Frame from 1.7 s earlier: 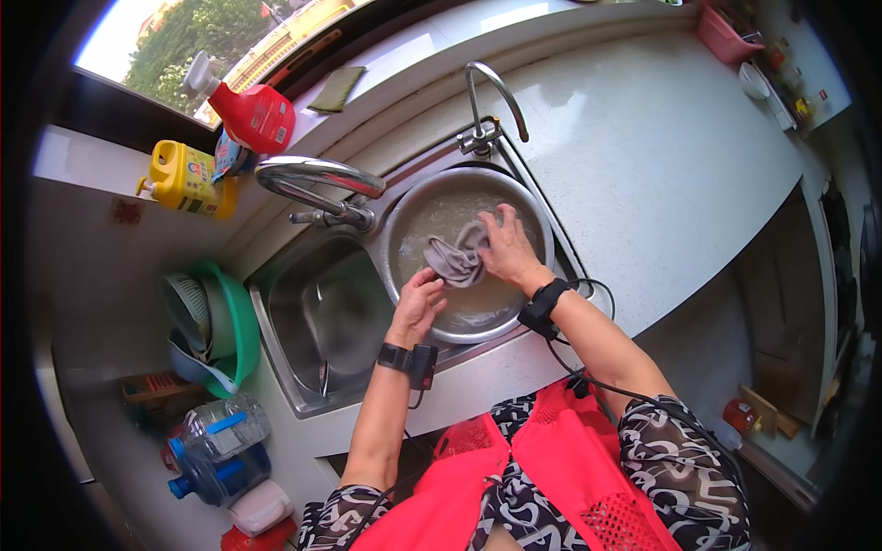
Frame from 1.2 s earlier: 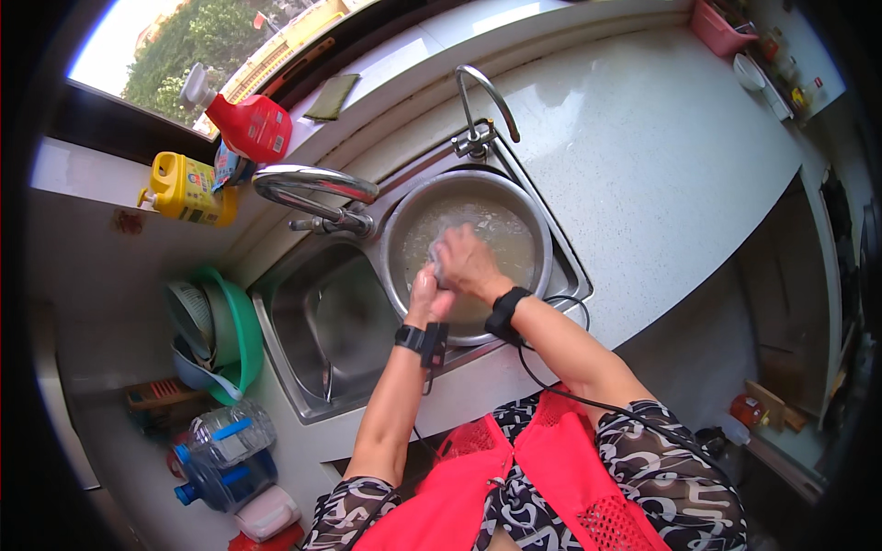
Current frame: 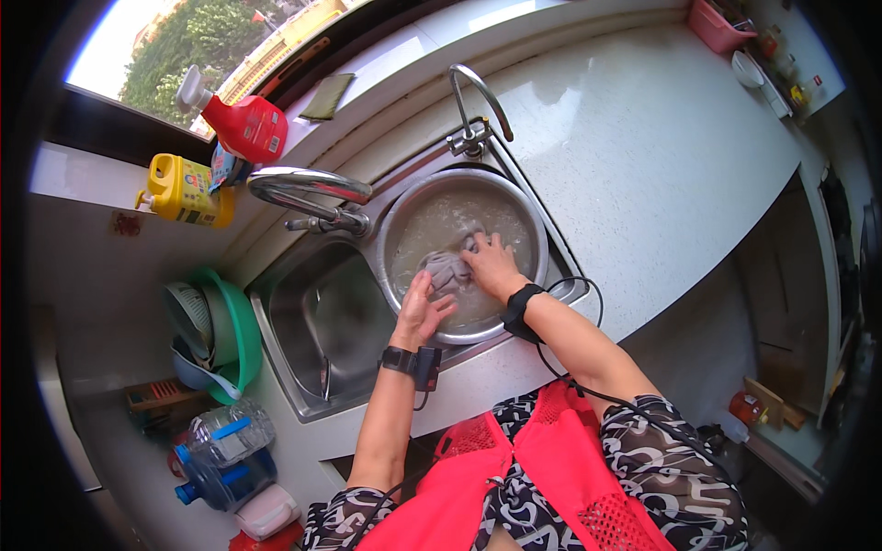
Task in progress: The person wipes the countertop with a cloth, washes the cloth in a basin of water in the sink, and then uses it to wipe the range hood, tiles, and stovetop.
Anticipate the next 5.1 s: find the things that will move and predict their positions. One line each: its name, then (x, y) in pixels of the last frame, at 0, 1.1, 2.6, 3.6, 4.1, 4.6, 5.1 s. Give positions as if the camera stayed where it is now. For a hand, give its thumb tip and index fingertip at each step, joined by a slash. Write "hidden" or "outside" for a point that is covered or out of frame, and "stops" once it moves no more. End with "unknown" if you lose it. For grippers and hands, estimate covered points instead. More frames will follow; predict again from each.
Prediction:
grey cleaning cloth: (448, 270) (433, 261) (458, 254) (421, 248) (423, 267) (431, 253) (437, 262)
left hand: (424, 270)/(433, 271) (426, 267)/(442, 254) (434, 267)/(419, 251) (398, 246)/(405, 227) (408, 254)/(433, 252) (418, 259)/(433, 246) (428, 256)/(436, 249)
right hand: (470, 269)/(468, 245) (427, 275)/(428, 259) (480, 265)/(468, 234) (449, 262)/(438, 240) (423, 286)/(416, 260) (417, 275)/(424, 264) (435, 250)/(444, 239)

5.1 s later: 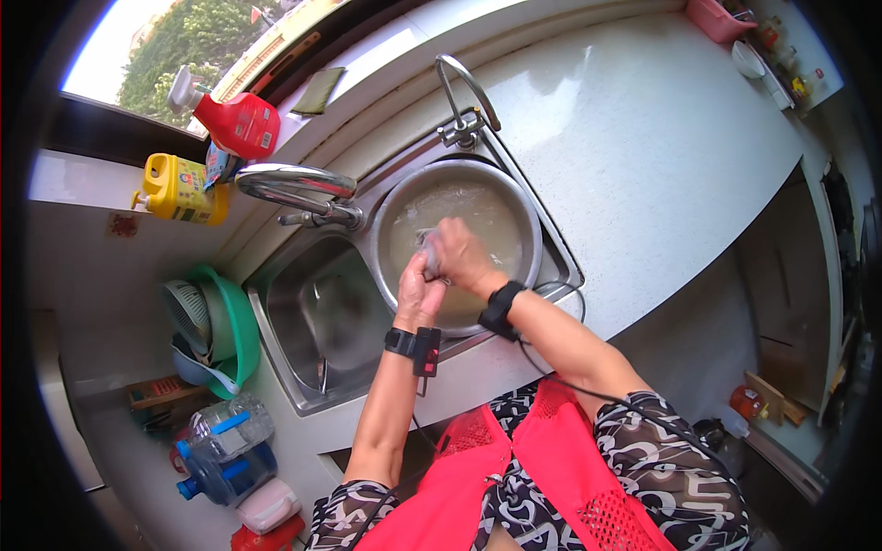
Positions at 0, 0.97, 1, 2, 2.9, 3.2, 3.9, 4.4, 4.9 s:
grey cleaning cloth: (431, 255) (426, 246) (432, 256) (446, 246) (434, 242) (451, 260) (450, 270) (460, 257) (473, 253)
left hand: (422, 248)/(431, 241) (415, 243)/(431, 236) (417, 243)/(434, 234) (418, 263)/(410, 250) (419, 249)/(422, 221) (428, 257)/(438, 221) (449, 261)/(449, 242) (462, 228)/(463, 249) (445, 233)/(455, 231)
right hand: (428, 242)/(438, 231) (420, 246)/(427, 237) (424, 238)/(432, 229) (460, 259)/(450, 250) (470, 234)/(462, 215) (498, 202)/(476, 226) (453, 272)/(439, 277) (458, 274)/(452, 257) (464, 250)/(460, 260)

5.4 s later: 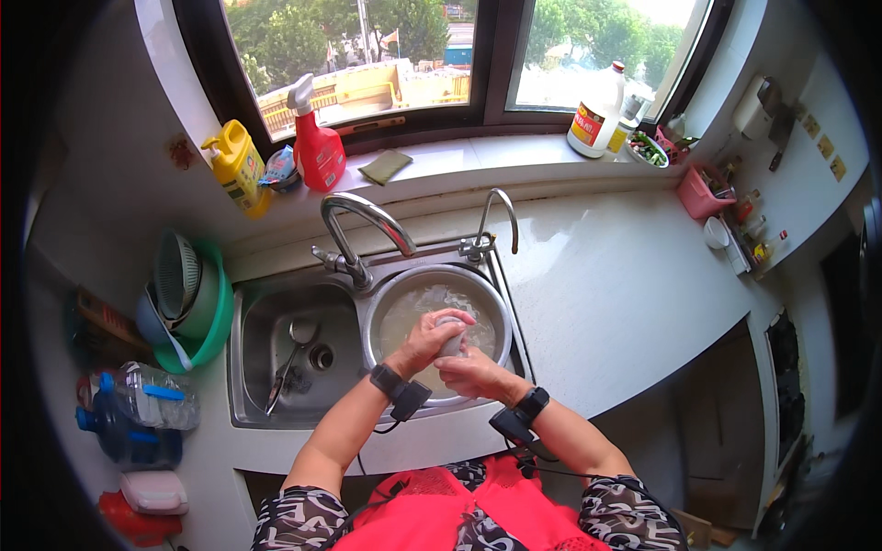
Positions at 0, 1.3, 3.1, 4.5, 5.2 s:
grey cleaning cloth: (452, 339) (462, 358) (710, 398) (808, 398) hidden
left hand: (461, 326)/(471, 324) (467, 317)/(484, 320) (731, 390)/(721, 379) (819, 387)/(817, 389) unknown
right hand: (437, 363)/(454, 368) (474, 347)/(477, 378) (718, 400)/(713, 398) (794, 436)/(802, 431) unknown

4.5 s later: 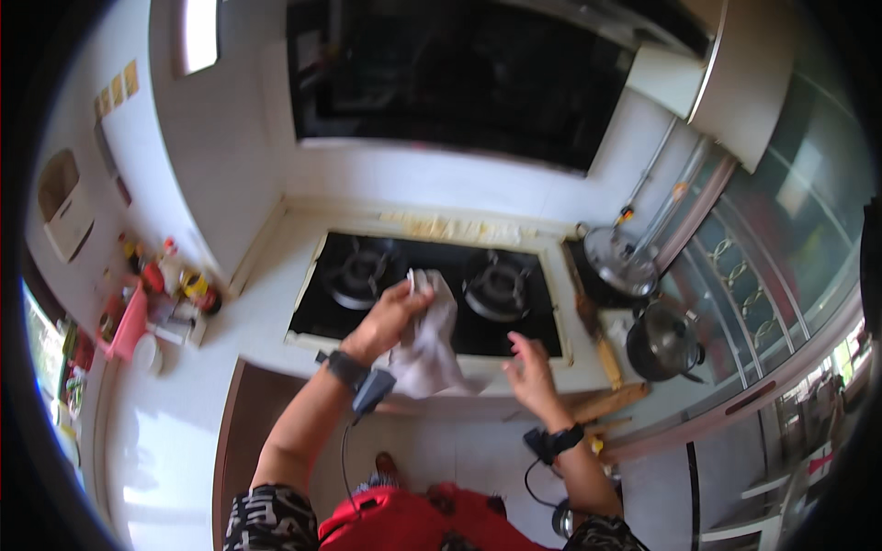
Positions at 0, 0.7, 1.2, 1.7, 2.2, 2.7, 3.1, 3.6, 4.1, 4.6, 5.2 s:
grey cleaning cloth: (429, 337) (568, 147) (661, 60) (638, 34) outside (254, 14) outside (535, 13) (664, 63) (643, 28) outside
left hand: (432, 290)/(439, 291) (528, 119)/(509, 134) (646, 35)/(651, 20) (604, 24)/(608, 16) outside (232, 1)/outside outside outside (653, 32)/(655, 25) (620, 18)/outside outside
right hand: (506, 363)/(513, 338) (644, 147)/(654, 143) (680, 63)/(706, 50) (662, 43)/(669, 25) outside outside outside outside (676, 52)/(683, 40) (640, 39)/(652, 15) outside

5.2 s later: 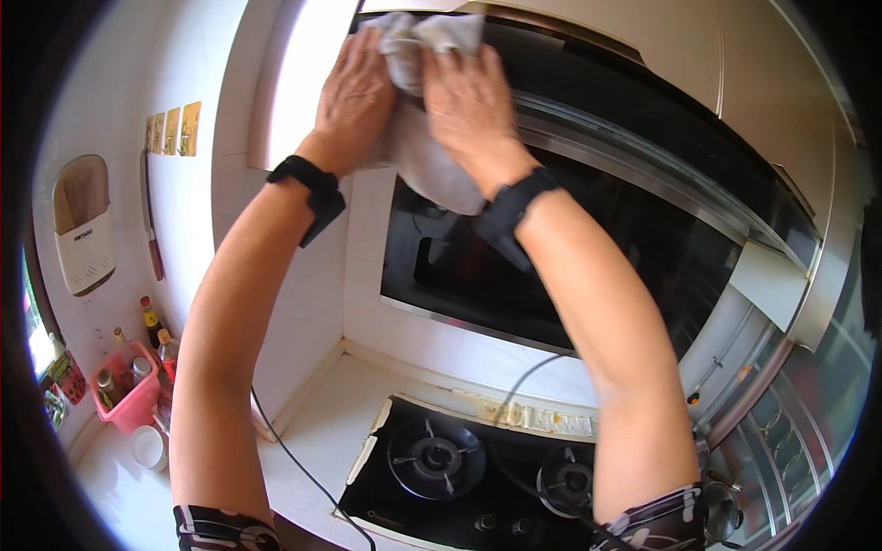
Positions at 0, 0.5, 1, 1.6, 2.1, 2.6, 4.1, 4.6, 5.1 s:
grey cleaning cloth: (418, 103) (490, 124) (756, 246) (765, 255) (524, 137) (347, 159) (591, 148) (761, 253) (684, 191)
left hand: (380, 83)/(395, 42) (462, 90)/(477, 43) (752, 229)/(768, 200) (756, 233)/(776, 213) (486, 95)/(516, 60) (325, 138)/(335, 121) (395, 420)/(409, 410) (554, 359)/(562, 348) (608, 234)/(603, 220)
right hand: (440, 86)/(432, 44) (515, 94)/(513, 65) (764, 240)/(775, 206) (770, 251)/(796, 229) (558, 126)/(570, 70) (347, 156)/(364, 117) (566, 158)/(568, 143) (727, 241)/(722, 239) (658, 184)/(660, 188)

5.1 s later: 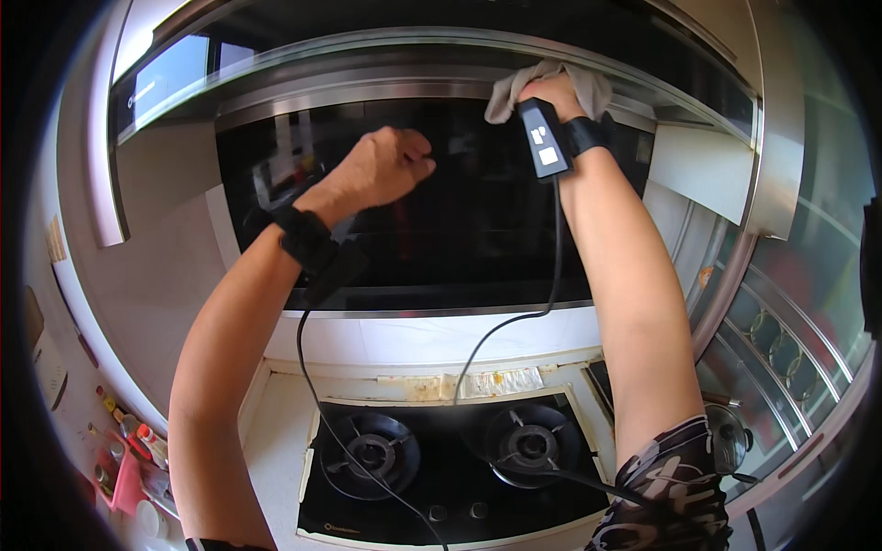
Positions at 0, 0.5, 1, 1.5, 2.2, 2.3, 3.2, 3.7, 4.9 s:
grey cleaning cloth: (549, 83) (350, 78) (233, 122) (532, 99) (640, 165) (635, 161) (290, 135) (283, 183) (622, 204)
left hand: (431, 166)/(427, 151) (305, 206)/(308, 189) (247, 228)/(249, 218) (409, 185)/(408, 173) (482, 221)/(490, 206) (474, 230)/(481, 214) (292, 149)/(284, 121) (284, 183)/(268, 152) (624, 243)/(627, 220)
right hand: (508, 84)/(518, 90) (319, 120)/(323, 108) (236, 117)/(230, 103) (543, 107)/(528, 89) (625, 146)/(631, 151) (618, 150)/(625, 154) (289, 144)/(299, 144) (271, 188)/(278, 182) (590, 219)/(600, 212)

